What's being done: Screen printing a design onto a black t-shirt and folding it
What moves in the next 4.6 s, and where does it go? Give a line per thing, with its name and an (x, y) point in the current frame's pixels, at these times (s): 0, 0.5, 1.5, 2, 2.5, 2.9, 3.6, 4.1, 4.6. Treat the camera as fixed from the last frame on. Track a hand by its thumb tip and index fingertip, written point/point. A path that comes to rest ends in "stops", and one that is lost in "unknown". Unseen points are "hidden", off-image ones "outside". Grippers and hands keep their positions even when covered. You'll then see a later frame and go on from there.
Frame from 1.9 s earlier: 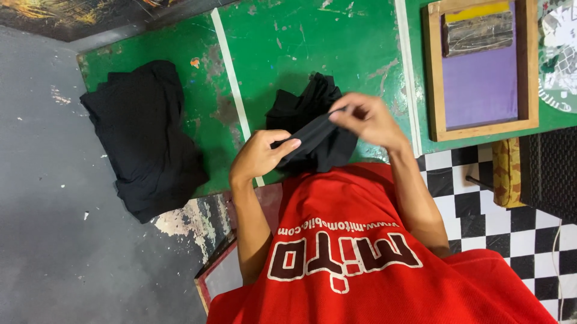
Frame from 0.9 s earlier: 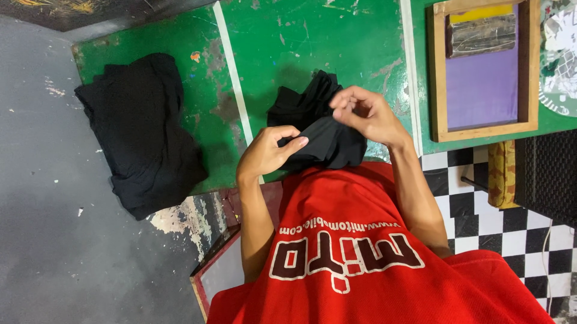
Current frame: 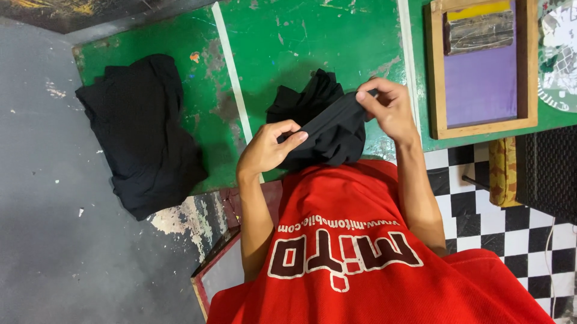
black t-shirt: (317, 121) (317, 121) (323, 114) (328, 113) (330, 114) (322, 119) (339, 188) (347, 224) (331, 211)
left hand: (305, 135)/(303, 142) (309, 136)/(309, 143) (327, 137)/(324, 137) (329, 126)/(331, 123) (293, 141)/(286, 132) (286, 153)/(278, 152) (335, 205)/(327, 179) (305, 220)/(306, 205) (270, 207)/(265, 206)
right hand: (353, 98)/(354, 96) (339, 117)/(339, 115) (352, 125)/(353, 124) (356, 111)/(357, 114) (346, 118)/(349, 114) (323, 127)/(330, 97) (332, 202)/(345, 204) (390, 217)/(387, 215) (406, 194)/(403, 189)

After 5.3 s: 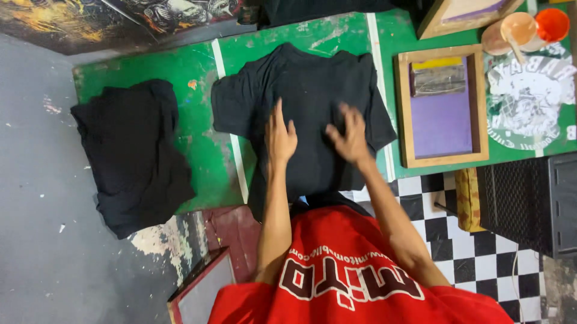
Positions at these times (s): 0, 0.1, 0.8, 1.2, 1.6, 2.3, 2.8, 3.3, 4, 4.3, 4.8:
black t-shirt: (312, 117) (311, 118) (300, 122) (301, 120) (312, 119) (308, 116) (309, 112) (304, 104) (310, 116) (311, 116) (313, 113)
left hand: (291, 120)/(280, 97) (292, 142)/(279, 123) (262, 106)/(251, 98) (258, 102)/(243, 90) (262, 101)/(243, 96) (269, 99)/(256, 88) (269, 87)/(257, 73) (259, 123)/(247, 119) (273, 181)/(269, 178) (277, 173)/(266, 160) (283, 104)/(273, 89)
right hand: (331, 124)/(342, 103) (324, 147)/(333, 123) (303, 104)/(314, 81) (299, 90)/(309, 70) (268, 77)/(269, 69) (310, 81)/(317, 70) (307, 78)/(319, 53) (325, 112)/(339, 95) (339, 180)/(351, 158) (342, 169)/(356, 153) (335, 149)/(348, 133)

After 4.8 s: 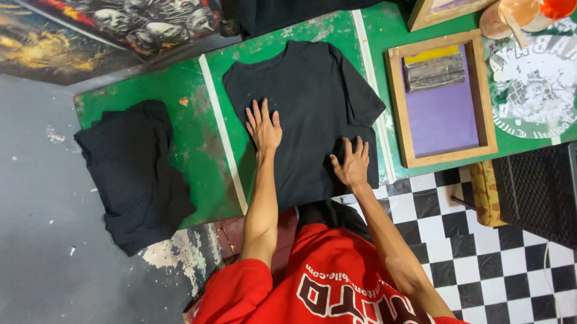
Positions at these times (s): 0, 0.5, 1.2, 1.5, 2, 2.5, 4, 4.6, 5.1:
black t-shirt: (307, 121) (304, 124) (326, 114) (318, 117) (314, 122) (308, 120) (291, 115) stops
left hand: (275, 115)/(264, 102) (293, 96)/(288, 90) (334, 64)/(340, 59) (326, 66)/(326, 48) (330, 57)/(317, 64) (319, 53)/(314, 60) (274, 98)/(263, 82) (301, 183)/(292, 162) (298, 175)/(298, 169)
right hand: (332, 157)/(345, 139) (348, 118)/(375, 111) (388, 94)/(403, 88) (352, 163)/(369, 153) (352, 170)/(362, 172) (357, 173)/(359, 178) (294, 110)/(301, 82) (319, 183)/(328, 153) (321, 172)/(326, 165)

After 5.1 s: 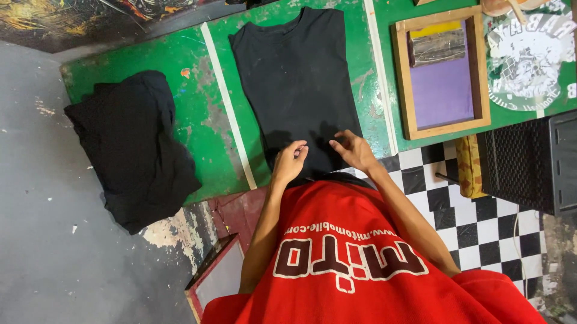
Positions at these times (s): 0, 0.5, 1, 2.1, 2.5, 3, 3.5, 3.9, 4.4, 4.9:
wooden screen printing frame with purple mesh: (441, 73) (441, 73) (441, 73) (366, 103) (303, 112) (299, 107) stops
squeegee with yellow blade: (436, 44) (436, 44) (436, 44) (360, 73) (298, 83) (293, 81) (293, 80) (295, 89) (301, 122) (294, 83)
left hand: (307, 148)/(307, 142) (345, 132)/(345, 126) (424, 95)/(423, 89) (336, 122)/(324, 117) (276, 130)/(267, 126) (284, 119)/(273, 92) (296, 100)/(297, 70) (297, 106)/(299, 81) (303, 137)/(305, 110) (296, 101)/(298, 77)
right hand: (331, 144)/(335, 138) (375, 123)/(379, 114) (458, 85)/(462, 80) (407, 114)/(412, 95) (341, 124)/(348, 107) (335, 112)/(341, 94) (336, 109)/(334, 96) stops

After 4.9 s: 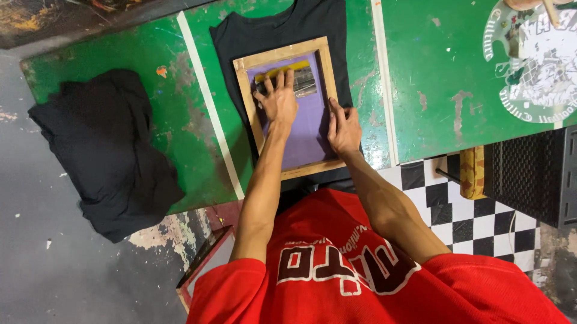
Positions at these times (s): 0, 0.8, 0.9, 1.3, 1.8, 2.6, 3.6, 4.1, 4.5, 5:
squeegee with yellow blade: (287, 81) (286, 81) (287, 79) (296, 150) (286, 82) (296, 150) (298, 158) (287, 78) stops
left hand: (288, 101)/(291, 73) (288, 97)/(291, 70) (287, 95)/(291, 68) (295, 156)/(300, 132) (289, 100)/(290, 72) (299, 158)/(301, 134) (300, 165)/(304, 143) (288, 92)/(292, 68) (287, 119)/(291, 78) (296, 176)/(293, 164)
right hand: (332, 115)/(331, 101) (333, 114)/(331, 101) (333, 115)/(331, 101) (332, 115)/(330, 101) (332, 115)/(330, 100) (332, 117)/(330, 102) (331, 117)/(330, 102) (332, 116)/(330, 101) (333, 116)/(332, 101) (336, 172)/(335, 156)

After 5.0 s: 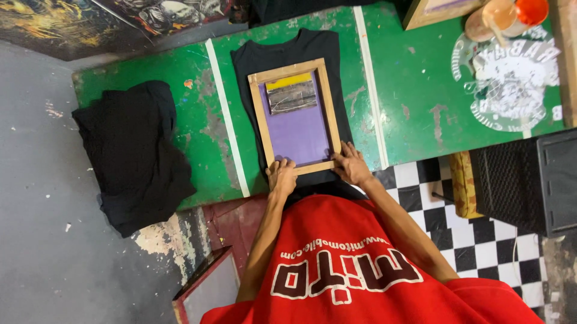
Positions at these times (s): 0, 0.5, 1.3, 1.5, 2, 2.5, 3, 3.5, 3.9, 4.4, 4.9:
squeegee with yellow blade: (291, 94) (291, 90) (290, 88) (290, 88) (289, 88) (289, 88) (290, 86) (290, 83) (299, 141) (290, 88) (295, 131)
left hand: (296, 177)/(294, 166) (295, 175)/(291, 163) (293, 171)/(289, 158) (293, 171)/(289, 158) (294, 174)/(291, 164) (294, 137)/(291, 121) (288, 110)/(293, 78) (288, 99)/(292, 76) (294, 145)/(301, 127) (289, 105)/(293, 81) (292, 143)/(298, 120)
right hand: (333, 171)/(332, 157) (333, 169)/(336, 153) (332, 164)/(336, 148) (332, 164)/(336, 149) (330, 168)/(333, 156) (331, 133)/(337, 118) (331, 117)/(333, 106) stops

